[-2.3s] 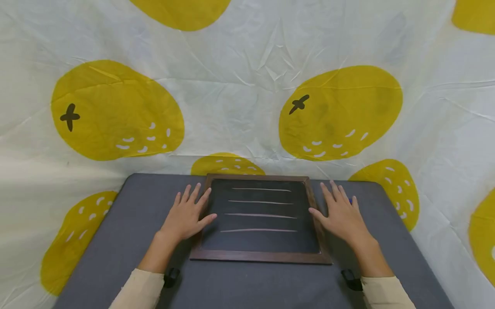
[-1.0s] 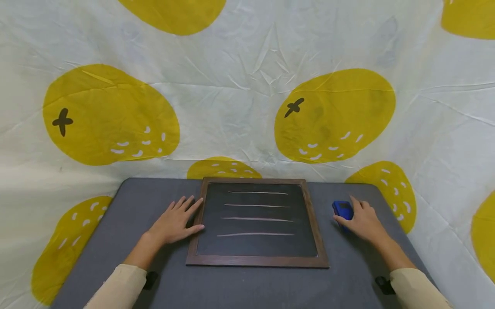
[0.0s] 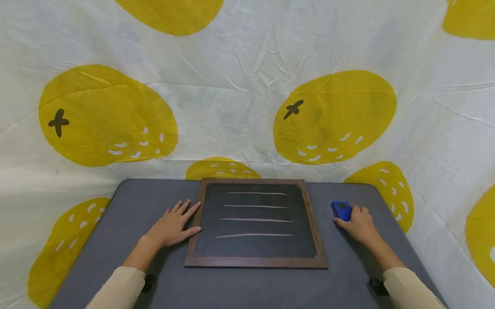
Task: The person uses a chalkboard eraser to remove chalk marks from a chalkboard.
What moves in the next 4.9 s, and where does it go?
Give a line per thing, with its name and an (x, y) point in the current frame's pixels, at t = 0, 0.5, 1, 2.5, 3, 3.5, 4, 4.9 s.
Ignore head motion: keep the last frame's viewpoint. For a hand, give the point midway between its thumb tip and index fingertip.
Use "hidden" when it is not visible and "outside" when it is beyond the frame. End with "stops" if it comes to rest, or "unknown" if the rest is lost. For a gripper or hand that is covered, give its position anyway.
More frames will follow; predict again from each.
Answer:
blue chalkboard eraser: (342, 211) (342, 211) (342, 205) (307, 190) (298, 190) (293, 191) (287, 191) (276, 191)
right hand: (351, 216) (352, 215) (351, 208) (314, 190) (306, 190) (301, 190) (294, 189) (282, 189)

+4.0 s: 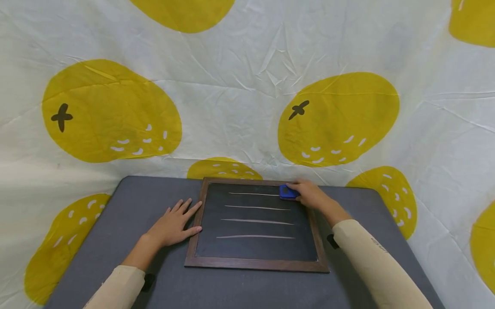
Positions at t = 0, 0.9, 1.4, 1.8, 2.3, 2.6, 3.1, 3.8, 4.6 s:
blue chalkboard eraser: (290, 192) (278, 192) (265, 191) (249, 190) (231, 189) (220, 189) (216, 189) (226, 190) (265, 193)
right hand: (296, 191) (284, 191) (271, 191) (254, 190) (236, 189) (225, 189) (220, 188) (233, 190) (272, 193)

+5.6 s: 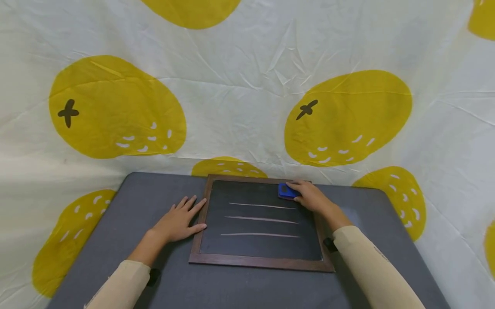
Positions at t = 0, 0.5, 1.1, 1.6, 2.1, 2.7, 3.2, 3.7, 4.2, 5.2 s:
blue chalkboard eraser: (288, 191) (272, 190) (240, 189) (220, 189) (220, 189) (238, 191) (268, 193) (288, 192) (290, 193) (292, 213)
right hand: (295, 191) (279, 190) (245, 189) (224, 190) (225, 190) (244, 192) (273, 192) (294, 192) (296, 193) (299, 213)

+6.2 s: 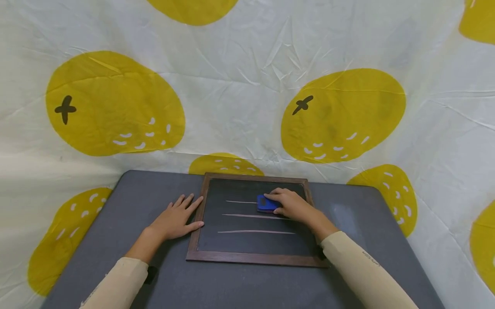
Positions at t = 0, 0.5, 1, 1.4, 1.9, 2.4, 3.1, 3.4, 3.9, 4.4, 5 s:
blue chalkboard eraser: (268, 203) (249, 200) (227, 200) (217, 200) (220, 200) (237, 202) (280, 204) (289, 204) (288, 205) (270, 202) (240, 200)
right hand: (273, 204) (253, 200) (231, 199) (221, 200) (226, 200) (243, 202) (287, 205) (296, 205) (294, 205) (276, 203) (245, 200)

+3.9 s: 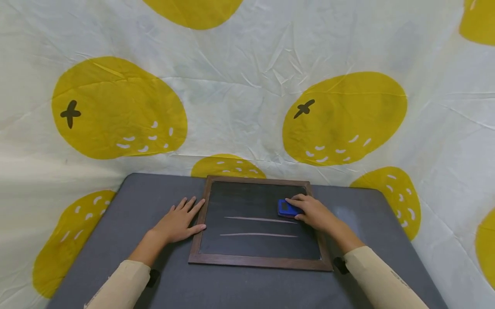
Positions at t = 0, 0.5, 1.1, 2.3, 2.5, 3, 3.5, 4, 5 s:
blue chalkboard eraser: (289, 209) (272, 206) (241, 203) (218, 201) (218, 202) (225, 201) (243, 203) (265, 205) (291, 206)
right hand: (296, 209) (277, 207) (246, 203) (223, 201) (223, 203) (230, 202) (248, 203) (271, 205) (297, 207)

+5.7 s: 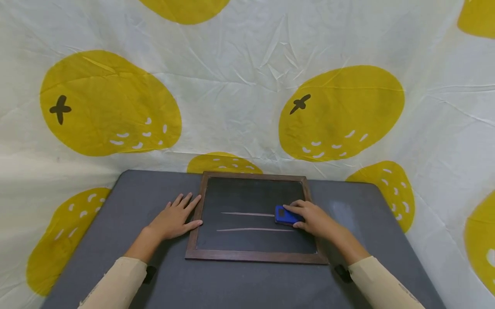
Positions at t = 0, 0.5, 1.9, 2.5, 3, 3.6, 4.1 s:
blue chalkboard eraser: (288, 215) (286, 217) (237, 212) (216, 206) (213, 207) (214, 212) (232, 213)
right hand: (294, 216) (291, 217) (241, 213) (220, 208) (218, 207) (220, 214) (237, 213)

